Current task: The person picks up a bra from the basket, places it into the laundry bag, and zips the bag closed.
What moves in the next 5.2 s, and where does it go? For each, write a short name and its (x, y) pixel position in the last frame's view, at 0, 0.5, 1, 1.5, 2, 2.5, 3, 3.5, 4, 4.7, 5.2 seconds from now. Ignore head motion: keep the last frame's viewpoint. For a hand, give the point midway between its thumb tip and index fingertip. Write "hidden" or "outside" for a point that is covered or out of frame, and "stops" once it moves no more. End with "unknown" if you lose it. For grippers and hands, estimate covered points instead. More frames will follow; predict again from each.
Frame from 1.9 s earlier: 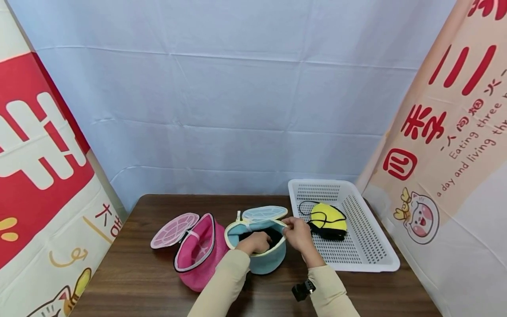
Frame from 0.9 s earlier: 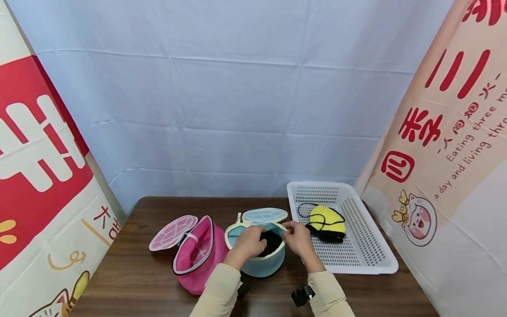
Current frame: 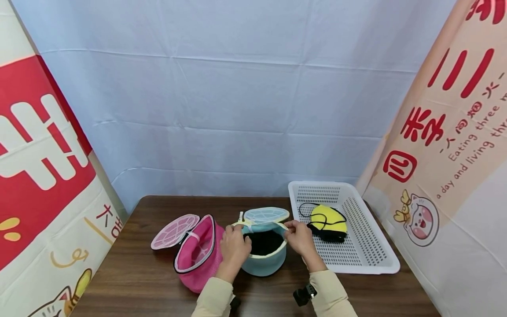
left hand: (251, 232) (243, 233) (239, 235) (238, 237) (240, 240) (241, 243) (241, 243) (242, 244) (241, 243) (239, 239) (239, 237)
right hand: (290, 229) (291, 228) (290, 228) (290, 227) (287, 215) (286, 214) (282, 216) (284, 209) (287, 207) (293, 203) (295, 204)

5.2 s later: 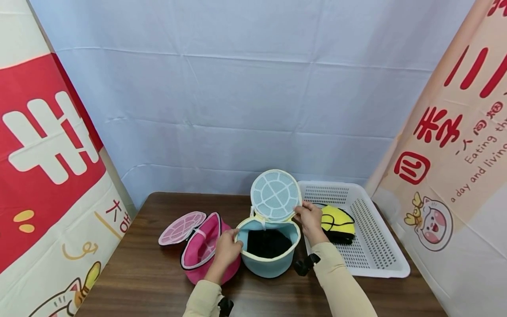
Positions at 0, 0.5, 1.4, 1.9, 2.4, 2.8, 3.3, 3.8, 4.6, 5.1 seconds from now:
right hand: (302, 204) (303, 203) (299, 207) (300, 209) (301, 213) (302, 214) (299, 219) (298, 221) (294, 215) (291, 219)

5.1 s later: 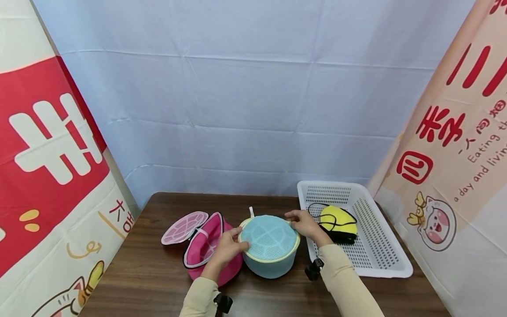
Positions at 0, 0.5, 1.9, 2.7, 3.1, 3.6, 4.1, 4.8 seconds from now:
left hand: (252, 235) (252, 236) (253, 227) (260, 215) (263, 216) (265, 214) (264, 216) (262, 216)

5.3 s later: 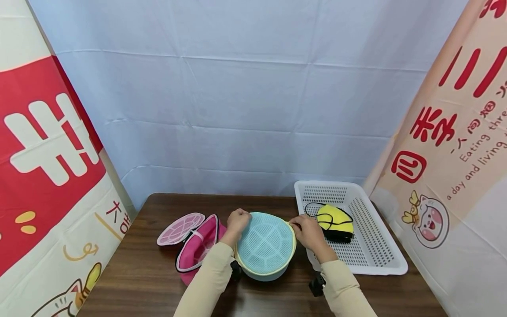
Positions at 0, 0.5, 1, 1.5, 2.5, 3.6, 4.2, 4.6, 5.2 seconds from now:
left hand: (255, 216) (250, 215) (246, 215) (244, 215) (246, 215) (262, 209) (259, 214) (258, 215) (256, 217)
right hand: (295, 225) (299, 226) (300, 230) (300, 235) (300, 226) (296, 222) stops

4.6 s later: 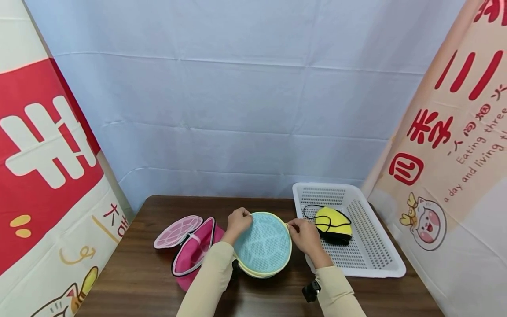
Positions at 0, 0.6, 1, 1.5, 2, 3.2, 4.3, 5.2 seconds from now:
left hand: (256, 217) (254, 220) (250, 219) (243, 218) (241, 218) (256, 207) (255, 211) (252, 211)

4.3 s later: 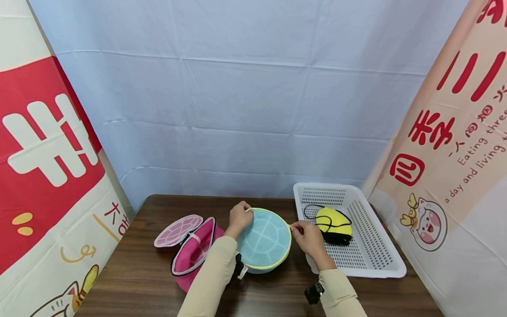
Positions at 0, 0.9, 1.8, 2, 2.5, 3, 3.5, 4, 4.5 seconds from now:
left hand: (256, 211) (252, 210) (244, 213) (246, 215) (248, 215) (256, 206) (264, 204) (273, 207) (270, 211)

